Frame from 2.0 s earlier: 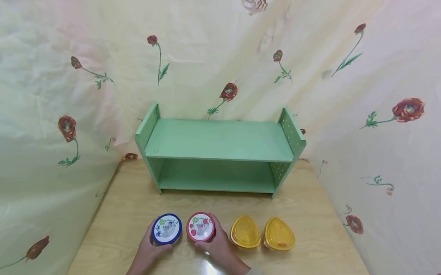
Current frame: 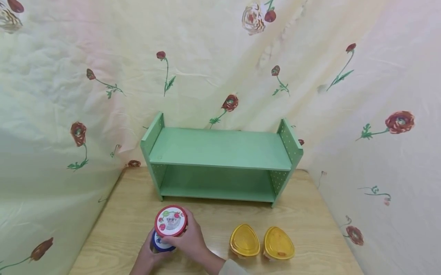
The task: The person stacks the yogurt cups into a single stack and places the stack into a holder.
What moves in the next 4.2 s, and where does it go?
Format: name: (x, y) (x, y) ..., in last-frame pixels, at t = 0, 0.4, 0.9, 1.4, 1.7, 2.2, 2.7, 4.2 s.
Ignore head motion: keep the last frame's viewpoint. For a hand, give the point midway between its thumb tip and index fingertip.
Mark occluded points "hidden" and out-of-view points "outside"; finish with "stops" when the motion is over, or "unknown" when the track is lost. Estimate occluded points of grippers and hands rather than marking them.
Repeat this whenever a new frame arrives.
yogurt cup with triangular yellow lid: (245, 241) (245, 241) (245, 241) (245, 241) (245, 241) (245, 241) (245, 241) (237, 237)
right hand: (179, 222) (172, 222) (172, 223) (179, 224) (192, 228) (222, 235) (247, 237) (243, 234)

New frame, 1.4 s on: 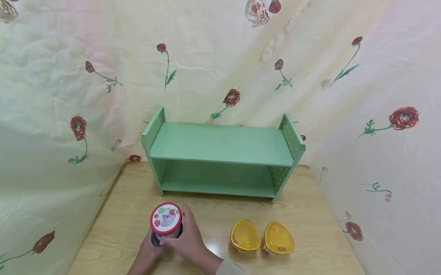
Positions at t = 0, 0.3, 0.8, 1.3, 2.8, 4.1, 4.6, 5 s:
yogurt cup with triangular yellow lid: (245, 236) (245, 236) (245, 236) (245, 236) (238, 232) (201, 203) (180, 197) (169, 199)
right hand: (180, 219) (193, 223) (223, 231) (248, 232) (243, 229) (206, 200) (187, 194) (175, 196)

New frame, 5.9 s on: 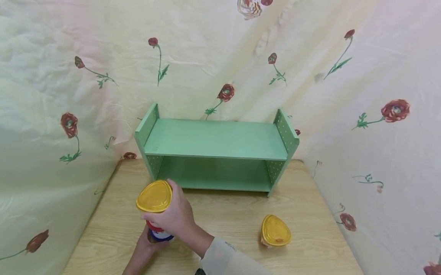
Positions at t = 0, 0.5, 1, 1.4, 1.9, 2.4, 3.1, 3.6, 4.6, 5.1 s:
yogurt cup with triangular yellow lid: (275, 231) (275, 231) (275, 231) (275, 231) (274, 230) (273, 227) (269, 226) (248, 214) (205, 179) (185, 169)
right hand: (162, 195) (204, 198) (261, 210) (291, 225) (286, 230) (283, 229) (279, 227) (257, 213) (214, 177) (193, 166)

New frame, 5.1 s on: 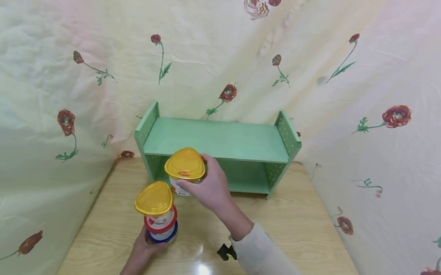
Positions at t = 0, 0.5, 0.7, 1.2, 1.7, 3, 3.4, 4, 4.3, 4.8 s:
yogurt cup with round blue lid: (163, 238) (162, 238) (162, 238) (163, 238) (162, 239) (163, 238) (165, 238) (168, 235) (171, 233) (182, 226)
yogurt cup with round red lid: (161, 225) (161, 225) (161, 225) (161, 225) (161, 225) (161, 225) (161, 225) (166, 224) (169, 222) (181, 215)
yogurt cup with triangular yellow lid: (156, 203) (156, 203) (156, 203) (156, 203) (156, 203) (156, 203) (156, 203) (167, 207) (171, 206) (185, 200)
yogurt cup with triangular yellow lid: (185, 170) (150, 175) (148, 179) (148, 179) (147, 181) (147, 181) (147, 181) (152, 178) (156, 175) (172, 169)
left hand: (168, 230) (168, 228) (167, 228) (168, 228) (169, 228) (170, 227) (172, 226) (174, 226) (177, 225) (189, 219)
right hand: (195, 168) (162, 174) (157, 178) (159, 181) (167, 183) (301, 159) (295, 153) stops

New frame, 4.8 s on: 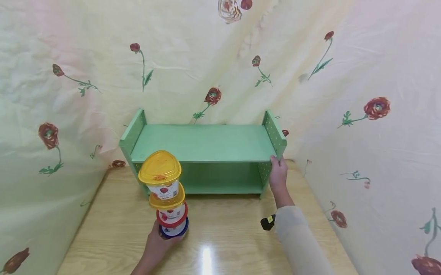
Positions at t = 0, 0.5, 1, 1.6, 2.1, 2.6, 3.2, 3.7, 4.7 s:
yogurt cup with round blue lid: (174, 231) (189, 225) (195, 217) (203, 209) (205, 208) (204, 205) (205, 199) (206, 193) (205, 184)
yogurt cup with round red lid: (172, 221) (189, 214) (195, 206) (204, 198) (206, 194) (205, 189) (206, 183) (207, 177) (206, 167)
yogurt cup with triangular yellow lid: (168, 204) (189, 197) (194, 186) (205, 179) (207, 173) (206, 168) (207, 160) (207, 153) (206, 139)
yogurt cup with triangular yellow lid: (161, 174) (186, 166) (191, 154) (209, 144) (211, 136) (208, 128) (207, 116) (209, 107) (208, 89)
left hand: (180, 224) (196, 216) (202, 208) (211, 202) (213, 198) (213, 194) (213, 189) (214, 184) (212, 174)

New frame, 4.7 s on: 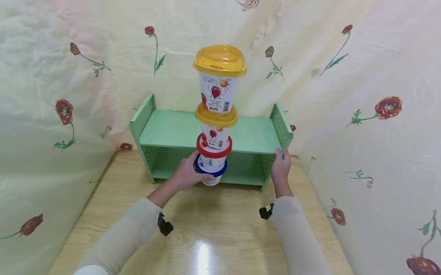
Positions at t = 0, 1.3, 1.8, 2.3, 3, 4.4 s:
yogurt cup with round blue lid: (211, 172) (212, 161) (215, 152) (216, 148) (217, 143) (217, 130)
yogurt cup with round red lid: (213, 155) (215, 140) (218, 131) (219, 128) (220, 123) (220, 109)
yogurt cup with triangular yellow lid: (216, 127) (219, 106) (222, 97) (223, 93) (224, 88) (224, 75)
yogurt cup with triangular yellow lid: (219, 78) (225, 52) (230, 37) (231, 35) (232, 33) (230, 26)
left hand: (218, 163) (221, 149) (223, 141) unknown

